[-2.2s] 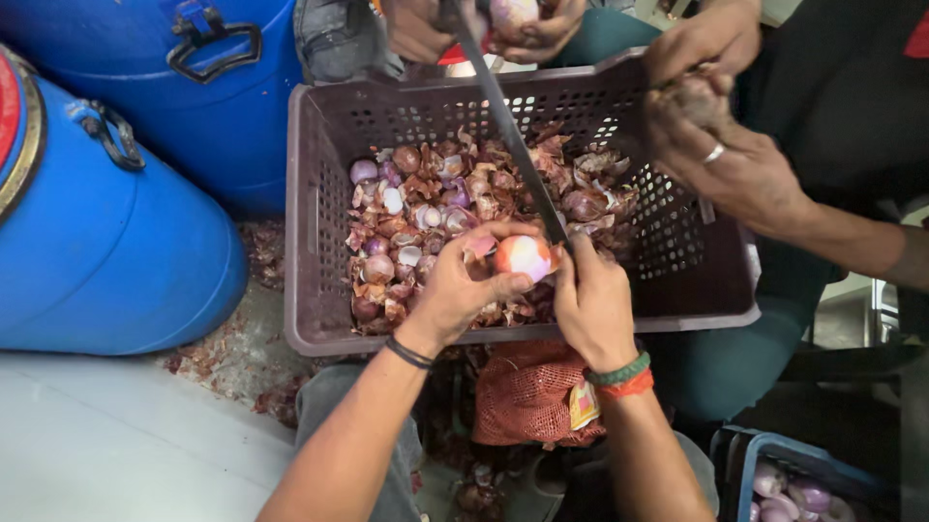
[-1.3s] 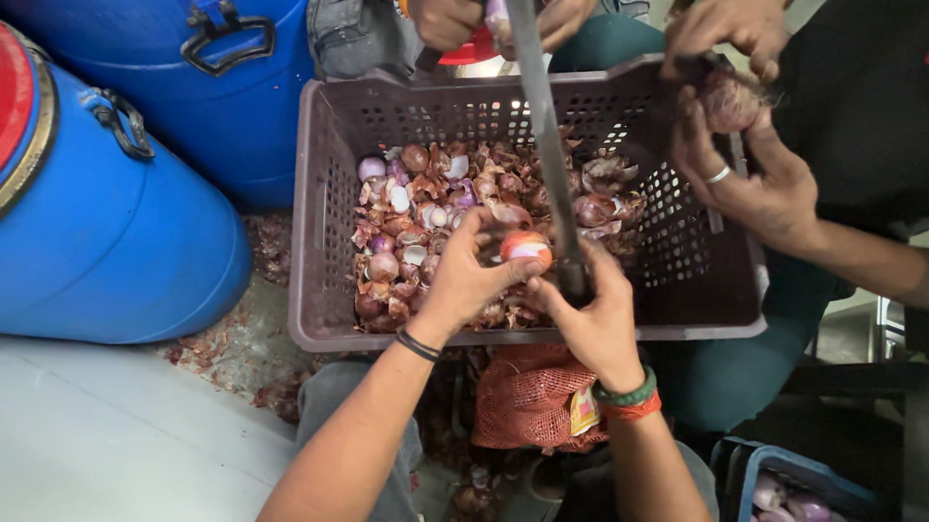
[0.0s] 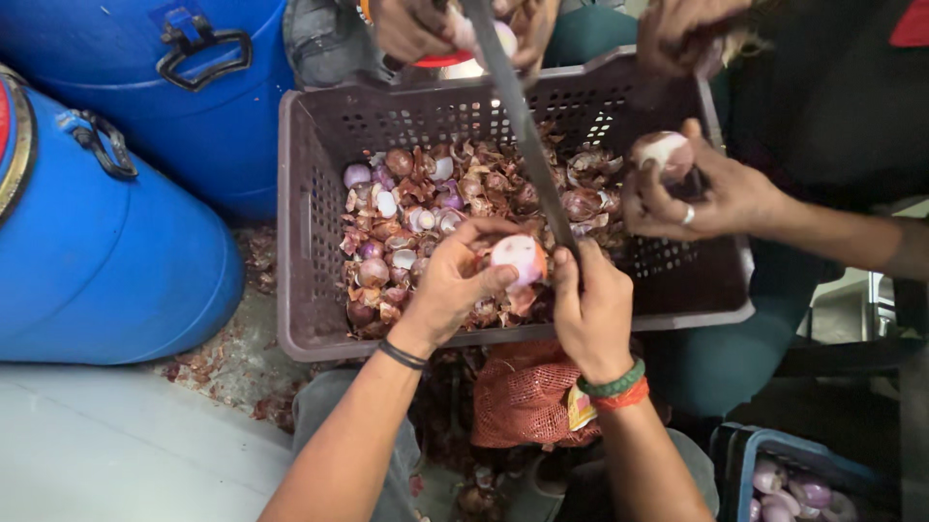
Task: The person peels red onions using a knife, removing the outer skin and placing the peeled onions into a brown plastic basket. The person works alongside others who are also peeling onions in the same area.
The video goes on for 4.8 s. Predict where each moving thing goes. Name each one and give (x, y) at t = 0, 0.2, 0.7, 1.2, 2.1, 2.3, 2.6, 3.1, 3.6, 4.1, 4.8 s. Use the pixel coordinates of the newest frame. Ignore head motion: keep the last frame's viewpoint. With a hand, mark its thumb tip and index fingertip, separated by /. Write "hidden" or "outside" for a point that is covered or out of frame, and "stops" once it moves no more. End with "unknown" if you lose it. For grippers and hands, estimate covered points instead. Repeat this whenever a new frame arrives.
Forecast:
long steel knife with black handle: (525, 133) (531, 151) (481, 157) (521, 146) (550, 146) (540, 151) (583, 144) (470, 159) (478, 160) (552, 131) (522, 135)
red onion with orange skin: (517, 261) (510, 251) (497, 244) (500, 242) (510, 245) (514, 250) (520, 255) (501, 242) (504, 247) (517, 271) (514, 255)
left hand: (510, 270)/(515, 230) (517, 273)/(515, 228) (506, 255)/(504, 219) (506, 254)/(501, 219) (510, 268)/(516, 209) (514, 275)/(504, 201) (519, 271)/(521, 226) (503, 252)/(497, 211) (512, 262)/(500, 220) (507, 279)/(509, 242) (477, 230)/(498, 230)
right hand: (561, 248)/(558, 250) (537, 278)/(549, 261) (538, 271)/(535, 280) (546, 263)/(545, 267) (543, 259)/(559, 253) (529, 268)/(548, 244) (551, 261)/(559, 242) (539, 268)/(539, 278) (548, 271)/(547, 281) (584, 239)/(577, 257) (558, 255)/(555, 269)

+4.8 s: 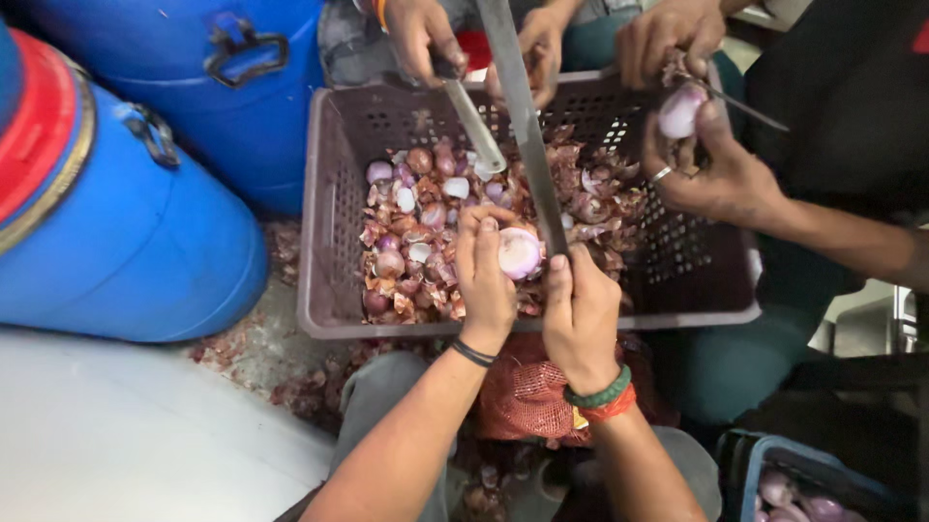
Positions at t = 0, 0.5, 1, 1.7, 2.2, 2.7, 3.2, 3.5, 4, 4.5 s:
long steel knife with black handle: (528, 138) (595, 130) (449, 165) (558, 151) (479, 152) (487, 152) (453, 155) (479, 155) (506, 161) (499, 163)
red onion with orange skin: (518, 252) (501, 256) (493, 264) (494, 268) (498, 267) (489, 265) (496, 265) (491, 254) (494, 259) (496, 263)
left hand: (485, 227)/(504, 228) (487, 220)/(499, 226) (471, 225)/(491, 227) (470, 218)/(503, 245) (464, 229)/(494, 245) (457, 226)/(483, 243) (472, 221)/(496, 238) (464, 218)/(479, 233) (476, 220)/(486, 237) (484, 221)/(512, 236)
right hand: (559, 252)/(556, 266) (574, 253)/(587, 245) (522, 277)/(523, 287) (557, 253)/(572, 255) (531, 257)/(536, 265) (532, 253)/(536, 259) (534, 267)/(545, 255) (506, 283)/(529, 268) (511, 287)/(539, 277) (509, 283)/(531, 268)

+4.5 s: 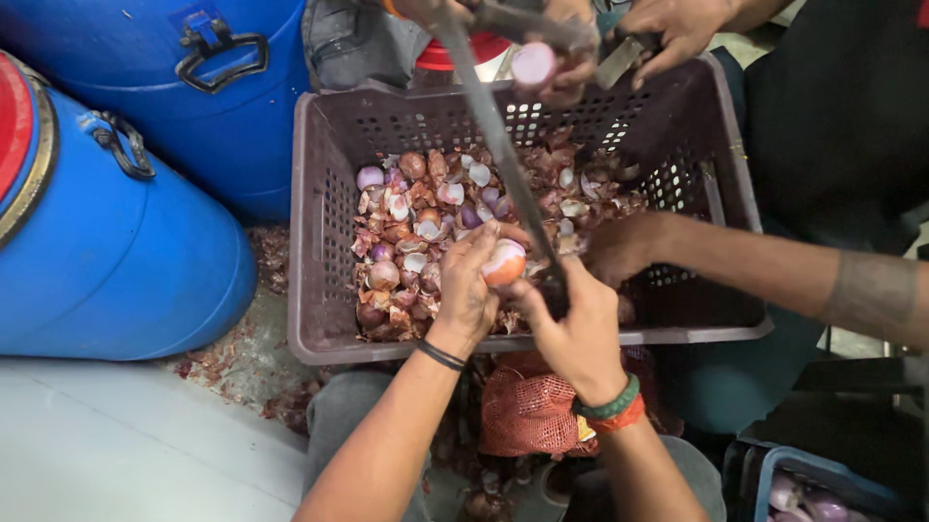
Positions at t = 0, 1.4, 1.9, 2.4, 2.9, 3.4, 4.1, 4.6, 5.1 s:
long steel knife with black handle: (505, 160) (472, 155) (393, 232) (568, 150) (466, 164) (511, 146) (487, 145) (498, 167) (502, 166)
red onion with orange skin: (502, 262) (495, 254) (500, 259) (508, 268) (498, 251) (510, 263) (485, 237) hidden hidden
left hand: (489, 219)/(519, 234) (478, 224)/(495, 233) (475, 228)/(502, 233) (497, 241)/(514, 244) (478, 225)/(495, 223) (482, 234)/(504, 239) (476, 223)/(469, 213) (820, 493)/(824, 420) (416, 243)/(412, 237)
right hand: (518, 285)/(539, 268) (509, 290)/(537, 276) (502, 295)/(518, 286) (539, 277)/(540, 264) (539, 274)/(539, 277) (555, 253)/(552, 264) (539, 270)/(541, 253) (528, 276)/(561, 227) (533, 271)/(556, 242)

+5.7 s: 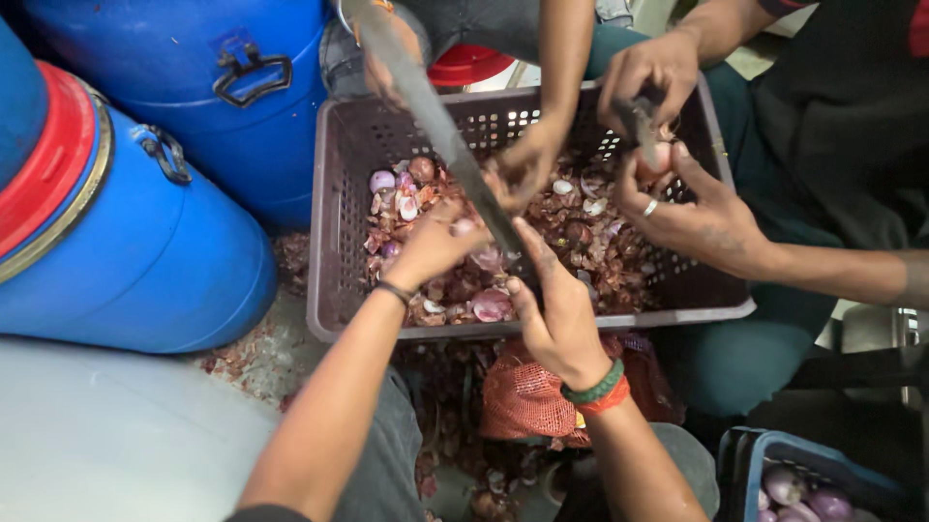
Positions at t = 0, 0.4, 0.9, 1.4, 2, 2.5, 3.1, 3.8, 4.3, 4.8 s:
long steel knife with black handle: (454, 157) (474, 147) (467, 149) (474, 149) (482, 149) (420, 151) (492, 149) (533, 150) (517, 160) (535, 156)
small pinkish red onion: (464, 229) (473, 252) (491, 253) (481, 251) (484, 263) (475, 254) (497, 231) (495, 247) (513, 262) (509, 246)
left hand: (486, 237)/(483, 217) (459, 213)/(483, 222) (466, 204)/(492, 197) (466, 206)/(494, 214) (465, 222)/(487, 210) (472, 227)/(481, 207) (482, 232)/(505, 211) (493, 258)/(506, 221) (514, 286)/(521, 242) (492, 258)/(514, 224)
right hand: (514, 280)/(523, 219) (506, 273)/(515, 214) (495, 281)/(509, 221) (509, 278)/(523, 219) (506, 275)/(517, 215) (466, 292)/(489, 224) (516, 279)/(531, 253) (538, 261)/(543, 241) (529, 283)/(537, 248) (540, 269)/(548, 257)

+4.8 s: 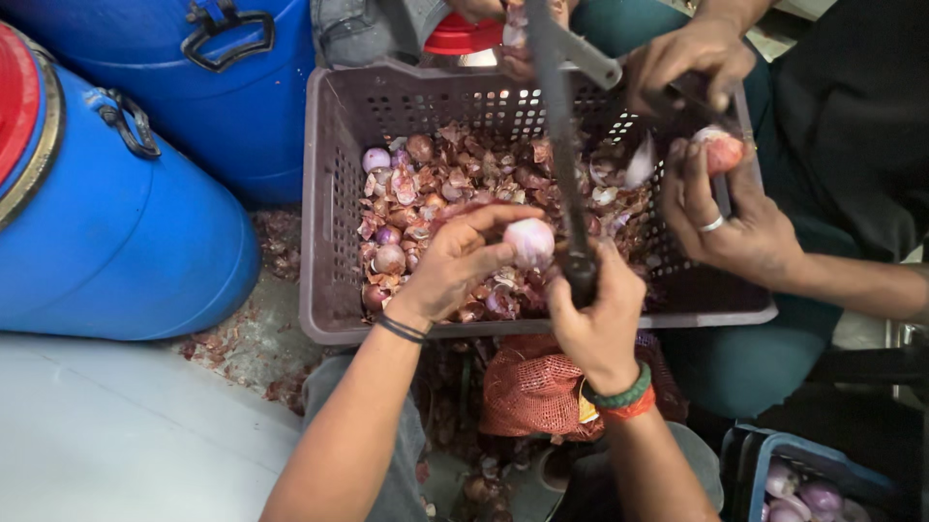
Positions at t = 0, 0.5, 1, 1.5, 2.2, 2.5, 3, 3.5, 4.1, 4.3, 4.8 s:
long steel knife with black handle: (560, 145) (620, 135) (496, 146) (594, 141) (497, 154) (529, 138) (502, 148) (572, 142) (503, 155) (496, 155) (471, 154)
small pinkish red onion: (528, 242) (521, 259) (517, 245) (526, 257) (514, 240) (519, 247) (516, 243) (516, 246) (524, 261) (526, 269) (526, 260)
left hand: (511, 256)/(532, 218) (513, 268)/(538, 229) (515, 257)/(524, 226) (507, 265)/(530, 231) (516, 245)/(524, 214) (524, 271)/(526, 225) (531, 271)/(521, 215) (494, 251)/(524, 214) (501, 243)/(538, 231) (499, 245)/(526, 226) (500, 237)/(527, 233)
right hand: (560, 268)/(569, 255) (579, 249)/(590, 254) (550, 261)/(555, 252) (548, 265)/(559, 255) (544, 271)/(543, 265) (571, 252)/(569, 249) (559, 264)/(557, 259) (576, 245)/(593, 243) (508, 286)/(556, 268) stops

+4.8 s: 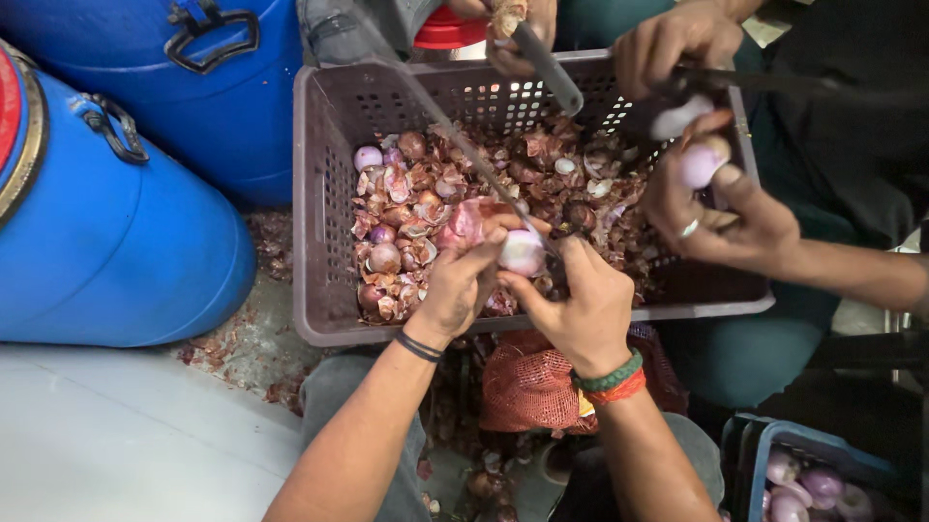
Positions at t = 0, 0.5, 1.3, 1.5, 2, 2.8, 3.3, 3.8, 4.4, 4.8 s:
long steel knife with black handle: (462, 145) (544, 140) (534, 143) (466, 153) (439, 152) (502, 130) (613, 200) (558, 167) (546, 162) (491, 93)
small pinkish red onion: (521, 252) (516, 242) (501, 255) (480, 240) (484, 248) (555, 305) hidden hidden hidden hidden
red onion with pale brown skin: hidden hidden hidden hidden hidden hidden hidden hidden (479, 175) (475, 223)
left hand: (493, 230)/(522, 224) (495, 229)/(519, 219) (498, 223)/(503, 220) (468, 204)/(478, 208) (464, 210)/(489, 222) (624, 289)/(608, 247) (520, 203)/(495, 179) (450, 306)/(477, 292) (491, 174)/(495, 159) (440, 176)/(491, 192)
right hand: (506, 275)/(548, 254) (541, 263)/(556, 244) (510, 278)/(525, 260) (510, 301)/(515, 289) (511, 277)/(511, 268) (528, 281)/(556, 243) (614, 305)/(641, 277) (576, 319)/(584, 294) (579, 310)/(598, 276) (528, 251)/(532, 193)

